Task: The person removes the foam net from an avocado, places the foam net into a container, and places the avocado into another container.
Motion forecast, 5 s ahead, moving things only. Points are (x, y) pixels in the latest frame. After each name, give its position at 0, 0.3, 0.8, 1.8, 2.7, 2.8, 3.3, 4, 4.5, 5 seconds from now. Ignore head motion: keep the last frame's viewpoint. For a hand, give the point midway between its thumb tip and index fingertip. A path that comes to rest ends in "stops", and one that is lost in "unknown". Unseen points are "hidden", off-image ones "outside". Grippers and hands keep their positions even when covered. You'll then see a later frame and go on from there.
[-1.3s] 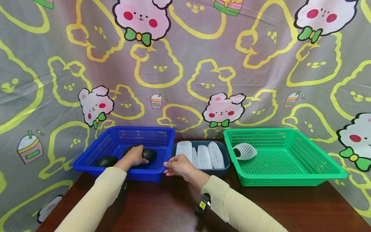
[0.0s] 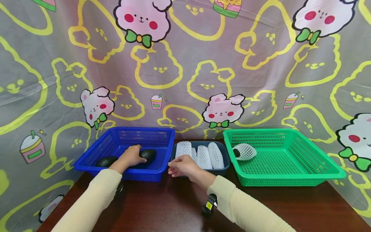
left hand: (143, 155) (142, 154) (150, 148) (215, 166) (237, 174) stops
right hand: (168, 166) (173, 163) (193, 147) (231, 128) (245, 139) (246, 141) (245, 150) (242, 155) (244, 154) (246, 148)

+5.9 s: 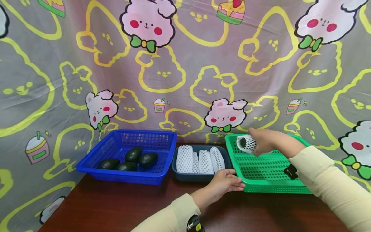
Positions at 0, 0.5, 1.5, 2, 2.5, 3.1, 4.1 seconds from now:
dark green avocado: (248, 144) (244, 151) (220, 176) (206, 187) (199, 191) stops
white foam net: (248, 144) (245, 151) (220, 176) (206, 187) (199, 191) stops
left hand: (240, 176) (235, 177) (202, 181) (190, 185) (182, 186) (182, 187) (189, 187)
right hand: (252, 146) (247, 154) (222, 179) (209, 190) (203, 194) (200, 193) (198, 193)

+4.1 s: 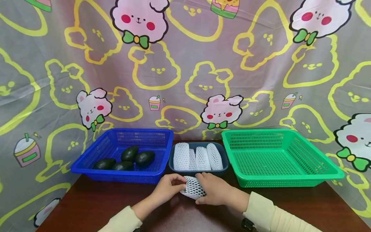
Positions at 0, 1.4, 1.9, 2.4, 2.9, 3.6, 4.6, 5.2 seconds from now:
dark green avocado: (194, 187) (197, 188) (197, 188) (195, 190) (192, 190) (190, 190) (184, 190) (181, 190)
white foam net: (194, 187) (199, 188) (200, 188) (202, 190) (201, 191) (202, 191) (208, 188) (210, 166)
left hand: (186, 185) (192, 188) (192, 189) (190, 190) (188, 189) (187, 189) (183, 190) (178, 189)
right hand: (196, 191) (203, 190) (204, 192) (206, 192) (209, 193) (204, 189) (210, 184) (214, 165)

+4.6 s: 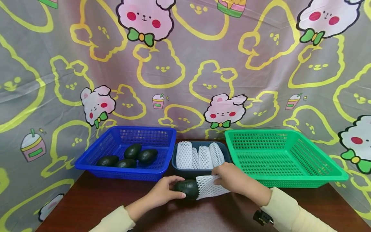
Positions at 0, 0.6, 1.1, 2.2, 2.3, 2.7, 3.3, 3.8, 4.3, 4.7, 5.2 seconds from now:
dark green avocado: (187, 189) (183, 189) (183, 189) (183, 189) (183, 189) (183, 189) (182, 185) (171, 171) (153, 153) (146, 154) (147, 160)
white foam net: (211, 187) (213, 165) (205, 148) (201, 153) stops
right hand: (213, 183) (217, 164) (210, 148) (205, 156) (205, 155) (208, 149) (205, 147) (188, 153) (172, 165) (167, 166) (166, 165)

